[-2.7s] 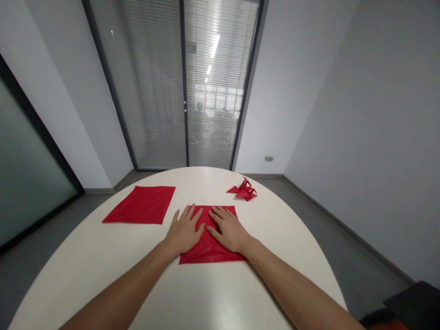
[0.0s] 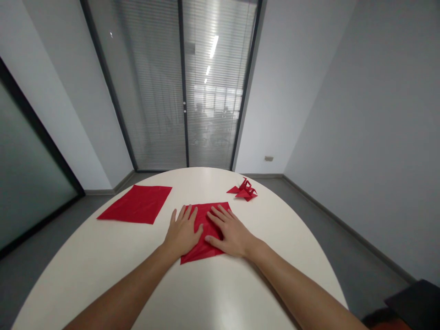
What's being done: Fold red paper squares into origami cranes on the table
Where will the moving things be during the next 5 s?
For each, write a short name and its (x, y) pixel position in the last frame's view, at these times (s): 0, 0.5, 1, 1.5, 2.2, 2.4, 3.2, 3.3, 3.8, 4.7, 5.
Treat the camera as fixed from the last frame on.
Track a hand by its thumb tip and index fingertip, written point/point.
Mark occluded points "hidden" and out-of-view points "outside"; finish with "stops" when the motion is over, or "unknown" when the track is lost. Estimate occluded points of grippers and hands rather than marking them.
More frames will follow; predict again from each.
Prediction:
red paper square: (208, 230) (208, 223) (210, 223) (210, 227) (205, 220) (205, 218) (204, 214) (204, 214) (207, 215) (210, 219) (207, 221)
left hand: (200, 224)/(197, 208) (205, 232)/(207, 216) (208, 242)/(210, 220) (205, 232)/(209, 222) (201, 226)/(203, 222) (203, 245)/(205, 226) (191, 218)/(192, 223) (191, 216)/(192, 219) (188, 210)/(188, 204) (205, 226)/(205, 209) (204, 228)/(203, 213)
right hand: (206, 240)/(209, 213) (207, 240)/(211, 213) (214, 242)/(214, 213) (219, 229)/(215, 218) (219, 246)/(213, 228) (220, 238)/(214, 228) (226, 219)/(226, 222) (226, 216)/(226, 220) (225, 208)/(227, 207) (223, 212)/(225, 199) (214, 219)/(212, 206)

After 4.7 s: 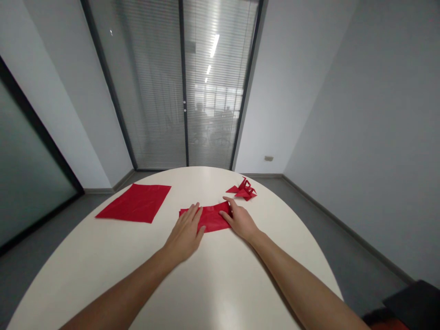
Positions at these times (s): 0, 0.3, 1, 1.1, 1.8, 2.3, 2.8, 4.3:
red paper square: (208, 218) (205, 220) (203, 220) (201, 219) (205, 219) (203, 218) (204, 218) (196, 213)
left hand: (203, 225)/(203, 209) (202, 228)/(201, 212) (194, 225)/(192, 211) (189, 223)/(185, 209) (201, 222)/(200, 208) (197, 220)/(195, 207) (206, 226)/(204, 212) (203, 224)/(206, 216)
right hand: (222, 212)/(223, 198) (212, 219)/(210, 206) (200, 226)/(203, 212) (200, 225)/(203, 211) (210, 221)/(211, 207) (207, 223)/(206, 210) (205, 224)/(206, 209) (207, 233)/(206, 214)

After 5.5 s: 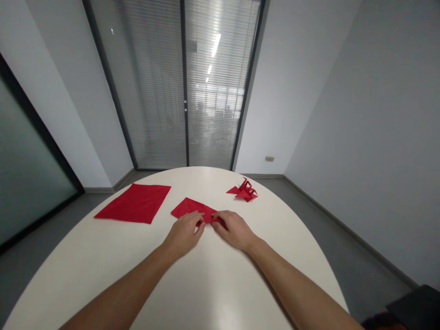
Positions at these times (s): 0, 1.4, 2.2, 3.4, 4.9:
red paper square: (197, 211) (195, 210) (204, 214) (211, 219) (210, 222)
left hand: (203, 223)/(205, 223) (198, 219)/(203, 218) (202, 225)/(204, 222) (194, 217)/(204, 218) (207, 229)/(212, 228)
right hand: (215, 222)/(214, 222) (207, 232)/(204, 216) (219, 222)/(216, 213) (230, 217)/(220, 214) (216, 230)/(210, 218)

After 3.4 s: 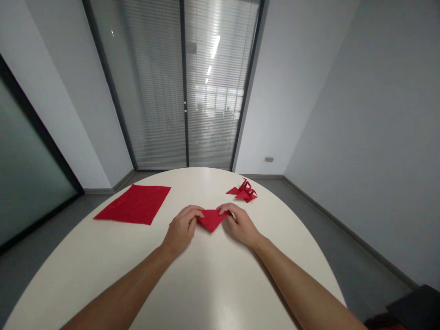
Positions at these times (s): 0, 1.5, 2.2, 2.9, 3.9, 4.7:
left hand: (194, 217)/(203, 219) (206, 229)/(211, 228) (207, 239)/(218, 227) (207, 236)/(214, 223) (208, 236)/(209, 234) (206, 228)/(208, 224)
right hand: (230, 217)/(220, 214) (216, 230)/(210, 219) (219, 225)/(220, 209) (223, 232)/(211, 221) (227, 232)/(217, 223) (219, 226)/(218, 225)

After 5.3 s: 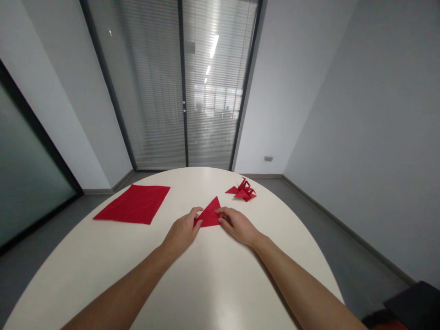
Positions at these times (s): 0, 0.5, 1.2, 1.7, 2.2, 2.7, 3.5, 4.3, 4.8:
red paper square: (210, 214) (211, 214) (210, 221) (211, 222) (212, 222) (208, 222) (209, 221) (207, 223) (207, 224)
left hand: (199, 221)/(203, 211) (197, 223)/(207, 219) (206, 229)/(206, 221) (208, 232)/(208, 216) (208, 234)/(208, 215) (205, 229)/(197, 213) (210, 229)/(210, 217) (211, 228)/(207, 223) (207, 232)/(210, 221)
right hand: (221, 220)/(216, 215) (221, 221)/(213, 219) (217, 235)/(209, 229) (214, 232)/(216, 210) (225, 217)/(226, 203) (213, 232)/(211, 214) (219, 220)/(219, 220) (220, 225)/(214, 225) (219, 227)/(211, 216)

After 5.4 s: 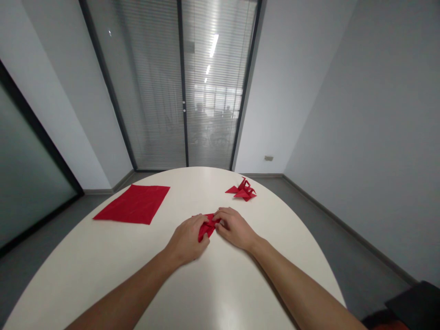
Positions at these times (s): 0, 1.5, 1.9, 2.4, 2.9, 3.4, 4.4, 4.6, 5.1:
red paper square: (208, 225) (206, 226) (204, 228) (202, 228) (205, 227) (215, 232) (213, 224) (206, 219) (207, 224)
left hand: (204, 234)/(212, 224) (194, 216)/(202, 210) (192, 216)/(201, 214) (193, 219)/(198, 211) (201, 226)/(206, 214) (210, 242)/(216, 224) (206, 235)/(212, 221) (204, 231)/(207, 217) (205, 233)/(211, 220)
right hand: (218, 224)/(213, 224) (219, 220)/(213, 206) (222, 225)/(209, 218) (218, 231)/(204, 223) (215, 235)/(204, 226) (219, 219)/(210, 213) (213, 232)/(214, 212) (213, 235)/(209, 216) (215, 227)/(208, 217)

